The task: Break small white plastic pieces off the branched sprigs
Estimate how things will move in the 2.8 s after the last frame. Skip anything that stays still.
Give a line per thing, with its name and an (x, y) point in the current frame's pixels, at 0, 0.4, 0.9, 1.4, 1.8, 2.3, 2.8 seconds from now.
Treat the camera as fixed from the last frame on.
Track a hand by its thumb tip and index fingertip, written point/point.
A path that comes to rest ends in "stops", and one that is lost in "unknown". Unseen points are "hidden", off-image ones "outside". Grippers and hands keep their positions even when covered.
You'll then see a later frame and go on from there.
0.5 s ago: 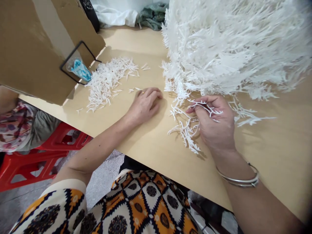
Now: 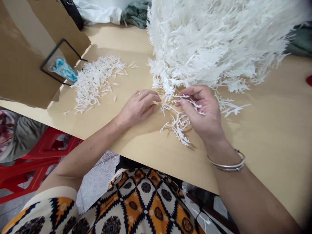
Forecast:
white branched plastic sprig, mostly bare: (180, 118) (193, 126) (204, 129) (223, 125) (213, 119) (213, 113) (192, 128)
left hand: (154, 104)/(159, 101) (162, 117)/(164, 116) (162, 119)/(165, 119) (163, 116)/(165, 116) (162, 112)/(163, 112) (161, 110)/(163, 110) (163, 112)/(161, 111)
right hand: (181, 100)/(185, 95) (216, 99)/(194, 100) (198, 146)/(189, 132) (262, 111)/(278, 117) (214, 96)/(224, 100) (215, 99)/(220, 99) (173, 115)/(169, 116)

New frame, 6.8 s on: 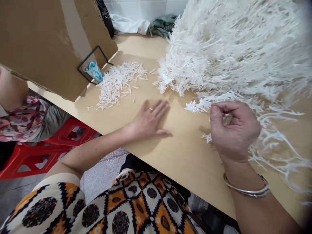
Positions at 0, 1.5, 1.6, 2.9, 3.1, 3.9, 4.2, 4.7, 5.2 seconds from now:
white branched plastic sprig with tips: (201, 104) (172, 125) (173, 126) (173, 131) (173, 128) (172, 130) (172, 131) (171, 130) (174, 128)
left hand: (170, 132)/(169, 105) (181, 113)/(172, 113) (182, 117)/(175, 115) (185, 118)/(175, 117) (180, 114)/(175, 117) (167, 98)/(163, 95) (184, 124)/(177, 112) (175, 110)/(171, 114) (139, 86)/(127, 76)

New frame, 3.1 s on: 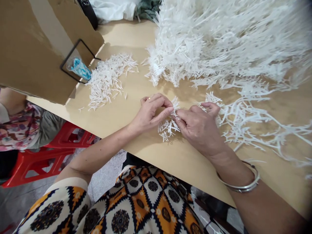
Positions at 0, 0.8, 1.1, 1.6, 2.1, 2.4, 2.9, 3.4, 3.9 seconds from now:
white branched plastic sprig with tips: (170, 122) (169, 124) (169, 125) (168, 124) (172, 122) (171, 126) (174, 127) (171, 126) (171, 113)
left hand: (175, 107)/(170, 111) (160, 91)/(156, 88) (180, 117)/(172, 105) (169, 103)/(166, 108) (129, 80)/(115, 71) (169, 110)/(175, 104) (174, 113)/(170, 112) (166, 102)/(163, 108) (122, 74)/(117, 77)
right hand: (177, 115)/(177, 123) (175, 116)/(176, 123) (176, 114)/(174, 119) (176, 116)/(175, 123) (178, 114)/(182, 124) (177, 116)/(179, 123) (177, 114)/(177, 116) (176, 114)/(175, 119) (182, 109)/(179, 110)

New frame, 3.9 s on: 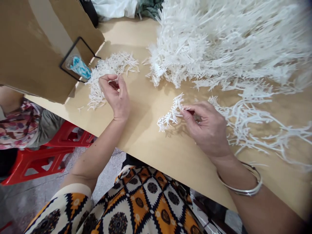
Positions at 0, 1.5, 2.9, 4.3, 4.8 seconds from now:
white branched plastic sprig with tips: (172, 114) (184, 125) (176, 129) (179, 131) (183, 135)
left hand: (122, 74)/(117, 77) (180, 115)/(171, 113) (179, 116)/(175, 113) (178, 115)/(176, 108) (163, 95)/(160, 98)
right hand: (184, 111)/(180, 111) (197, 103)/(202, 103) (161, 79)/(151, 64) (175, 118)/(174, 122) (174, 120)/(180, 129)

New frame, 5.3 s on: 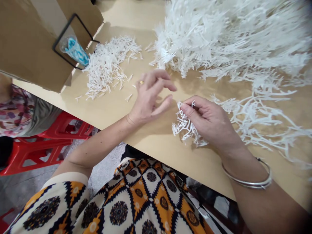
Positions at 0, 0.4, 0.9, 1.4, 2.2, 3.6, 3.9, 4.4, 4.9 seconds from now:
white branched plastic sprig with tips: (184, 124) (186, 122) (185, 123) (190, 123) (184, 119) (194, 112) (190, 114) (184, 114) (182, 115)
left hand: (171, 94)/(171, 89) (182, 105)/(176, 105) (172, 102)/(170, 106) (158, 84)/(154, 89) (179, 104)/(173, 108) (155, 84)/(151, 79) (186, 109)/(185, 100) (177, 105)/(174, 106) (176, 105)/(174, 107)
right hand: (180, 107)/(182, 114) (181, 105)/(183, 112) (179, 108)/(183, 115) (186, 104)/(191, 113) (183, 104)/(183, 110) (195, 95)/(196, 100) (187, 101)/(189, 100) (182, 106)/(184, 99) (183, 107)/(183, 103)

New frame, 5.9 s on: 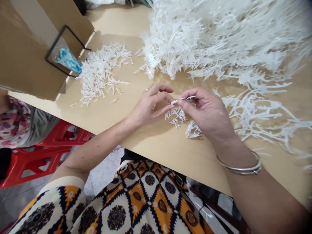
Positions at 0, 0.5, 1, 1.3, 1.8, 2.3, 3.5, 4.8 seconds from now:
white branched plastic sprig with tips: (177, 110) (179, 114) (182, 107) (177, 109) (172, 103) (172, 108) (180, 103) (183, 99)
left hand: (176, 108)/(173, 104) (179, 116)/(170, 117) (144, 80)/(131, 76) (178, 110)/(172, 102) (175, 104)/(168, 104) (176, 106)/(168, 104) (177, 108)/(169, 109) (170, 102)/(169, 95)
right hand: (177, 102)/(179, 100) (180, 100)/(183, 99) (185, 97)/(185, 92) (177, 100)/(183, 93) (168, 112)/(179, 82) (167, 112)/(174, 85) (172, 108)/(179, 89) (173, 106)/(182, 90)

